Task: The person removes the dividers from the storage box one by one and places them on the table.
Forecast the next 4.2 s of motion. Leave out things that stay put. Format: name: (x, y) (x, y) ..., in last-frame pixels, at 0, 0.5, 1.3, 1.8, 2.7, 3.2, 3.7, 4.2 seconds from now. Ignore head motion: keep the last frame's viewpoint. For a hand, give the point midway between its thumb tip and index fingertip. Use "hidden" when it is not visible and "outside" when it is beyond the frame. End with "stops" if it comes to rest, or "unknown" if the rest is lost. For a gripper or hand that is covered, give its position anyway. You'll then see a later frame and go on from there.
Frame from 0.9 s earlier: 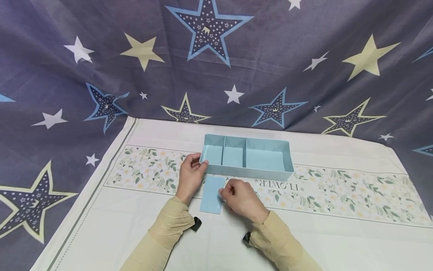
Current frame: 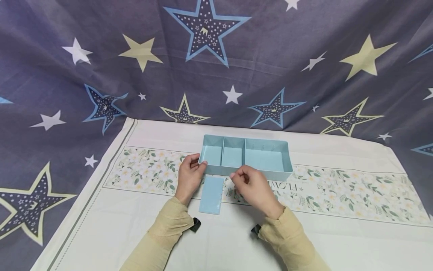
right hand: (227, 177) (231, 170) (236, 161) (239, 157) stops

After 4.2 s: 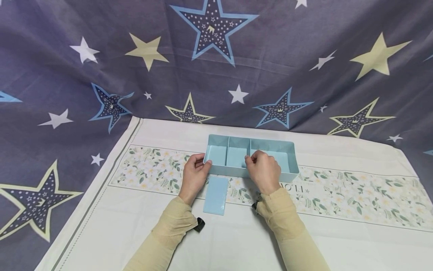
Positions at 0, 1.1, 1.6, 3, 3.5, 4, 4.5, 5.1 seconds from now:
right hand: (243, 159) (245, 157) (246, 156) (249, 153) (250, 152) (252, 150) (254, 150) (255, 152)

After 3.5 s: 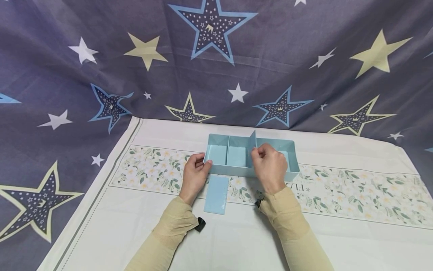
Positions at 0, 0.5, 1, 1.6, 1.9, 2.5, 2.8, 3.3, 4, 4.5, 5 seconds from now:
light blue plastic divider: (252, 148) (253, 147) (256, 147) (256, 149) (255, 151) (254, 158) (255, 163) (255, 172) (252, 183) (251, 190) (249, 193)
right hand: (250, 151) (252, 150) (254, 149) (255, 151) (255, 153) (256, 161) (257, 166) (257, 176) (256, 188) (254, 192) (251, 194)

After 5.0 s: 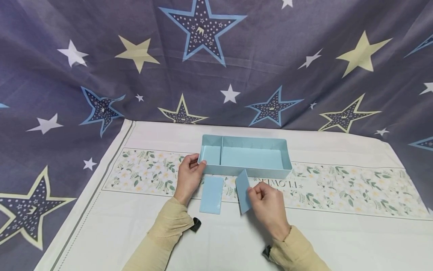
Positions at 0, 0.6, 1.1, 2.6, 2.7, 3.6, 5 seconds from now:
right hand: (246, 193) (244, 198) (248, 199) (252, 203) (251, 203) (245, 196) (242, 182)

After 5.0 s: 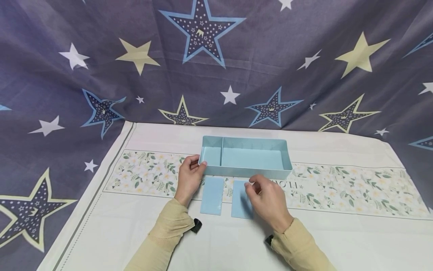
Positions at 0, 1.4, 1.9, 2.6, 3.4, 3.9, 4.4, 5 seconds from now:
right hand: (242, 183) (232, 166) (228, 161) (223, 157) (218, 158) (217, 156) (218, 154) (221, 151)

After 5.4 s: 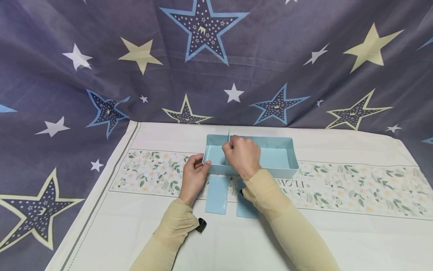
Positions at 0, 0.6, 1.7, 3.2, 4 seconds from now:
light blue plastic divider: (228, 145) (230, 143) (234, 157) (257, 171) (267, 184)
right hand: (227, 148) (229, 146) (236, 156) (259, 171) (269, 184)

